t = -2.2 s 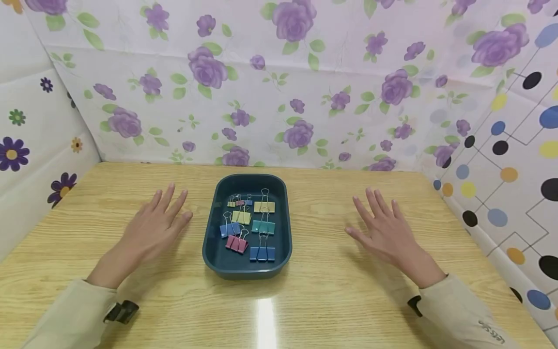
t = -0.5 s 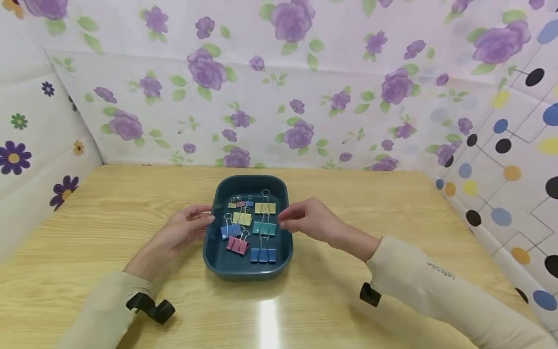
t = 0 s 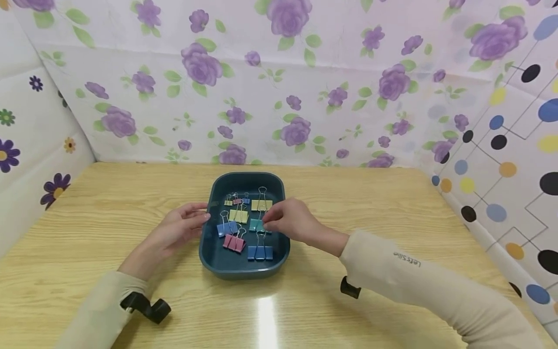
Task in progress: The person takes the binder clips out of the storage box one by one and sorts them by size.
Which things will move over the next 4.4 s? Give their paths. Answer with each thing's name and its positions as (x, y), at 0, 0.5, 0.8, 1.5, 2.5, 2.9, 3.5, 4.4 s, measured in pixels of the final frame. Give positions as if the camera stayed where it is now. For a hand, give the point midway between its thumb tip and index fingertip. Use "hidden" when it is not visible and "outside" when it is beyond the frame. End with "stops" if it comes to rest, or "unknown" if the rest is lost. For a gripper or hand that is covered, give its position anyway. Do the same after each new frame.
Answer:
large blue binder clip: (260, 252) (260, 252) (259, 253) (258, 252) (273, 231) (285, 215) (302, 200) (309, 209)
right hand: (261, 224) (258, 226) (257, 230) (255, 232) (267, 208) (278, 193) (295, 179) (303, 190)

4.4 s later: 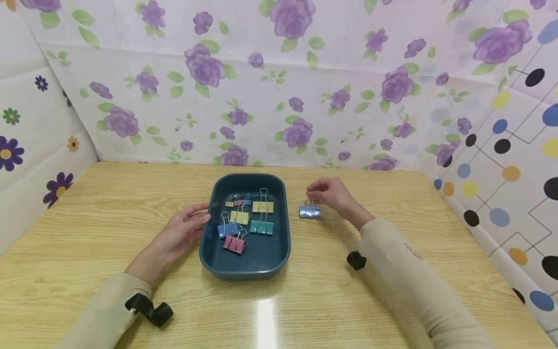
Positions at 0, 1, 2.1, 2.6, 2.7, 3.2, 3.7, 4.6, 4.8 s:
large teal binder clip: (262, 227) (262, 227) (262, 227) (262, 227) (258, 227) (256, 230) (258, 225) (279, 200) (285, 196)
right hand: (304, 192) (304, 182) (263, 199) (257, 208) (257, 209) (252, 212) (252, 205) (271, 180) (278, 176)

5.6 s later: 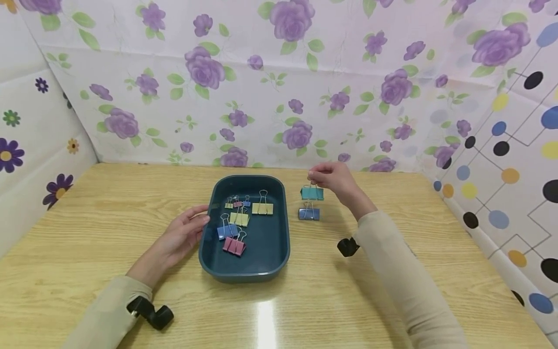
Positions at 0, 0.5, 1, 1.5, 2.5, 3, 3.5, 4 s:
large teal binder clip: (312, 193) (328, 196) (336, 207) (337, 212) stops
right hand: (306, 174) (319, 176) (328, 188) (331, 193) (330, 183) (315, 175) (282, 178) (268, 179)

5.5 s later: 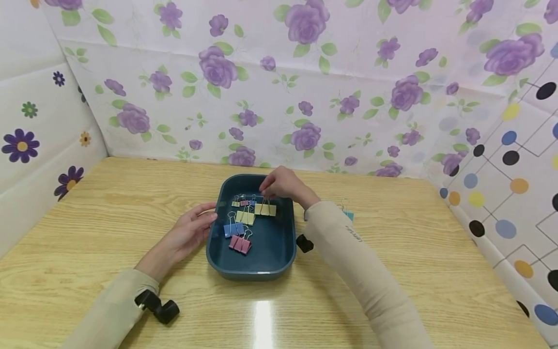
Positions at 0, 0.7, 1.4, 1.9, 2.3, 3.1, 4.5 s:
large yellow binder clip: (266, 208) (274, 204) (303, 197) (330, 195) (351, 197) (374, 216) (373, 220)
right hand: (259, 192) (269, 185) (294, 176) (322, 175) (342, 176) (366, 196) (346, 182)

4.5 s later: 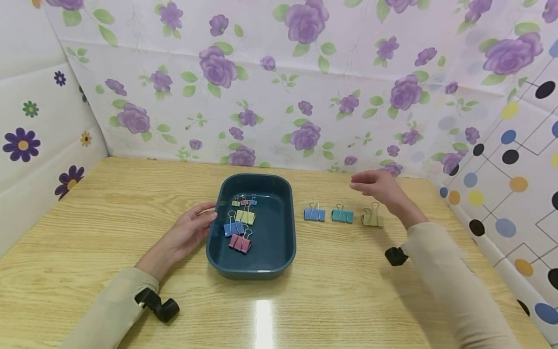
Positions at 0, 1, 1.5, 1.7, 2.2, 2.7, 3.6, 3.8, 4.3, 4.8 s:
medium pink binder clip: (240, 243) (240, 243) (240, 243) (240, 243) (239, 245) (241, 243) (270, 209) (282, 207) (304, 215) (314, 233)
right hand: (346, 181) (262, 207) (246, 218) (241, 222) (240, 228) (242, 226) (269, 190) (279, 189) (300, 197) (310, 216)

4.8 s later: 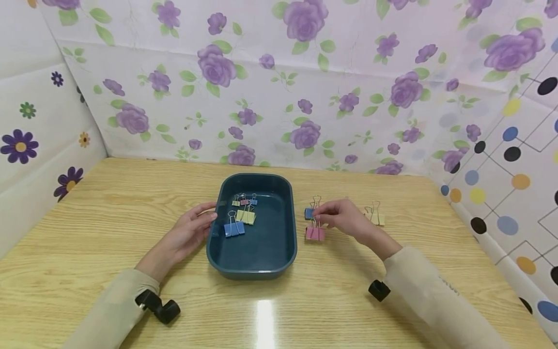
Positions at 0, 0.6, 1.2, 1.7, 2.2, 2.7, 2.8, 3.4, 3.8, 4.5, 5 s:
right hand: (311, 215) (311, 221) (313, 212) (312, 180) (281, 155) (246, 164) (241, 168) (232, 187) (227, 201) (227, 212) (227, 206)

